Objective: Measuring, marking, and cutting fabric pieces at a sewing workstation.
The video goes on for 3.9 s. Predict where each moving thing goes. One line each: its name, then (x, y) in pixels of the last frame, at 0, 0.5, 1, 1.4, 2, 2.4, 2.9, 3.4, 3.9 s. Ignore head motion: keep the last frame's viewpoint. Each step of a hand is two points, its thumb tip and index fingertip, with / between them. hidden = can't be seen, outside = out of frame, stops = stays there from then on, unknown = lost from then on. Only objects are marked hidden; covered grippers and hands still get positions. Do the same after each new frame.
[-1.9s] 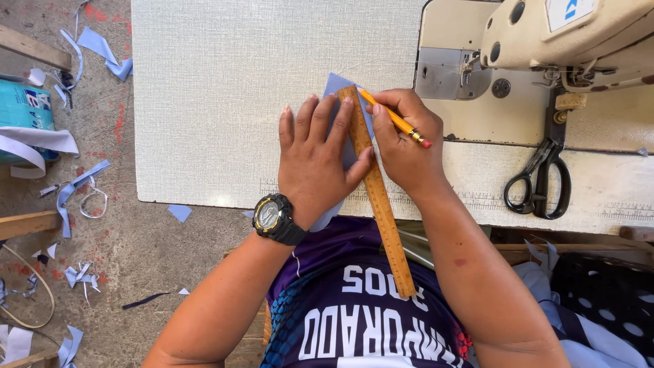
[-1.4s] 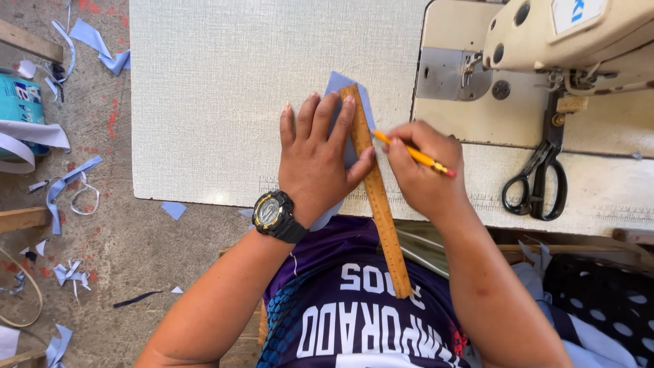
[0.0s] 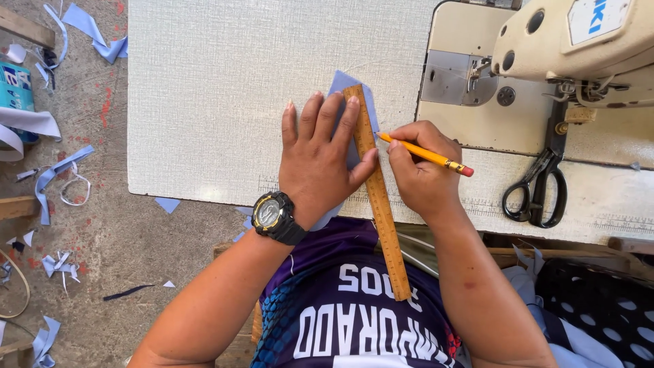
light blue fabric collar piece: (353, 154) (352, 157) (353, 157) (348, 160) (334, 164) (352, 176) (346, 180) stops
wooden ruler: (377, 192) (376, 194) (375, 196) (373, 201) (458, 195) (389, 196) (369, 175) stops
yellow pencil: (424, 153) (425, 141) (422, 146) (440, 247) (505, 291) (435, 267) (460, 253) (399, 91) (437, 107)
left hand: (375, 150)/(354, 101) (376, 151)/(355, 102) (375, 151)/(354, 104) (370, 153)/(352, 105) (347, 98)/(336, 58) (351, 98)/(339, 60) (356, 110)/(344, 69) stops
right hand: (396, 141)/(394, 140) (398, 129)/(395, 133) (397, 132)/(393, 135) (416, 222)/(407, 209) (468, 271)/(460, 270) (402, 258)/(394, 264) (433, 229)/(407, 225) (378, 71)/(374, 66) (402, 91)/(396, 97)

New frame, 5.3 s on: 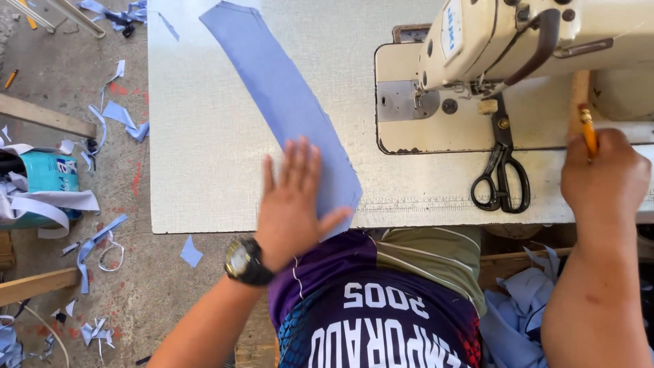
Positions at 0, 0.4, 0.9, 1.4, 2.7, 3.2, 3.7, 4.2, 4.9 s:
light blue fabric collar piece: (292, 112) (290, 112) (298, 118) (302, 124) (306, 132) (306, 136) (308, 141) (310, 144) (315, 155)
wooden ruler: (579, 100) (550, 110) stops
yellow pencil: (589, 131) (577, 117) stops
black tailor's scissors: (503, 148) (503, 148) (446, 279) (412, 264) (416, 272) (407, 264) (405, 263) (404, 258) (400, 253)
left hand: (353, 213)/(316, 149) (351, 238)/(347, 194) (354, 221)/(351, 190) (359, 231)/(356, 199) (360, 233)/(357, 202) (360, 241)/(360, 212) (361, 249)/(364, 219) (326, 247)/(341, 209) (349, 259)/(356, 226)
right hand: (576, 137)/(582, 149) (484, 183)/(502, 153) (468, 332)/(457, 276) (416, 309)/(417, 263) (420, 317)/(422, 272) (407, 302)/(408, 257) (405, 301)/(407, 256) (410, 299)/(407, 258) (404, 295)/(404, 253)

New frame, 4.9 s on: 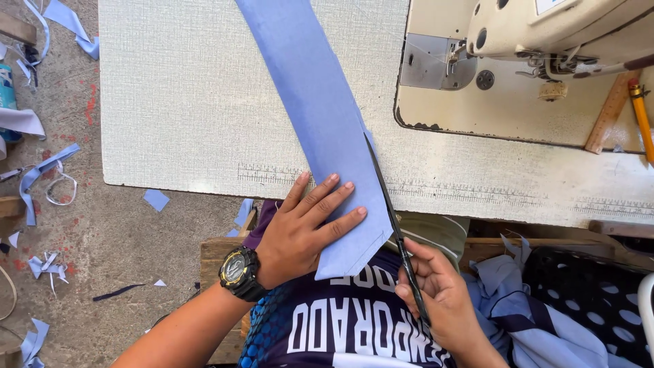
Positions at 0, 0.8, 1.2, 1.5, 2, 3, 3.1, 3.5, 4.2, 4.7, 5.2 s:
light blue fabric collar piece: (327, 118) (334, 137) (341, 144) (343, 155) (349, 163) (350, 172) (348, 174) (351, 174) (349, 178) (351, 185) (352, 191)
black tailor's scissors: (400, 240) (397, 240) (398, 240) (399, 235) (396, 230) (391, 225) (389, 225) (392, 226) (390, 221) (388, 213) (385, 207)
left hand: (350, 247)/(364, 210) (337, 223)/(365, 204) (332, 217)/(361, 188) (347, 229)/(364, 199) (350, 230)/(363, 194) (346, 241)/(361, 205) (347, 244)/(360, 207) (340, 238)/(356, 197) (343, 245)/(355, 206) (341, 257)/(356, 222) (340, 268)/(356, 231)
right hand: (398, 286)/(405, 240) (394, 286)/(403, 241) (395, 285)/(404, 239) (393, 280)/(402, 236) (395, 276)/(402, 234) (391, 271)/(397, 229) (391, 271)/(397, 229) (389, 275)/(398, 232) (385, 270)/(395, 226) (382, 262)/(393, 221) (379, 254)/(390, 214)

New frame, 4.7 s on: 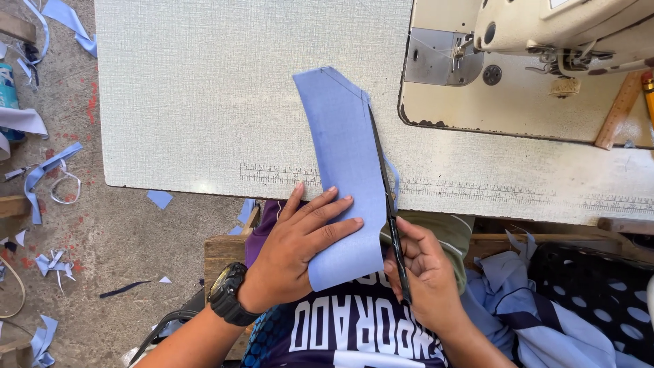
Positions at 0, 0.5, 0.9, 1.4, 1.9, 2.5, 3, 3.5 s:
light blue fabric collar piece: (354, 186) (355, 192) (347, 180) (318, 72) (308, 68) (367, 148) (349, 116) (324, 78)
black tailor's scissors: (391, 213) (388, 206) (405, 204) (551, 168) (551, 127) stops
left hand: (345, 259)/(360, 223) (344, 270)/(359, 233) (331, 249)/(352, 217) (303, 99)/(302, 53) (293, 78)/(279, 53) (392, 213)/(372, 157) (329, 107)/(284, 37) (292, 71)/(251, 16)
right hand: (386, 263)/(397, 220) (383, 255)/(394, 214) (396, 256)/(410, 213) (522, 221)/(547, 199) (475, 211)/(480, 198) (399, 235)/(389, 242) (405, 223)/(398, 234) (386, 227)/(378, 229)

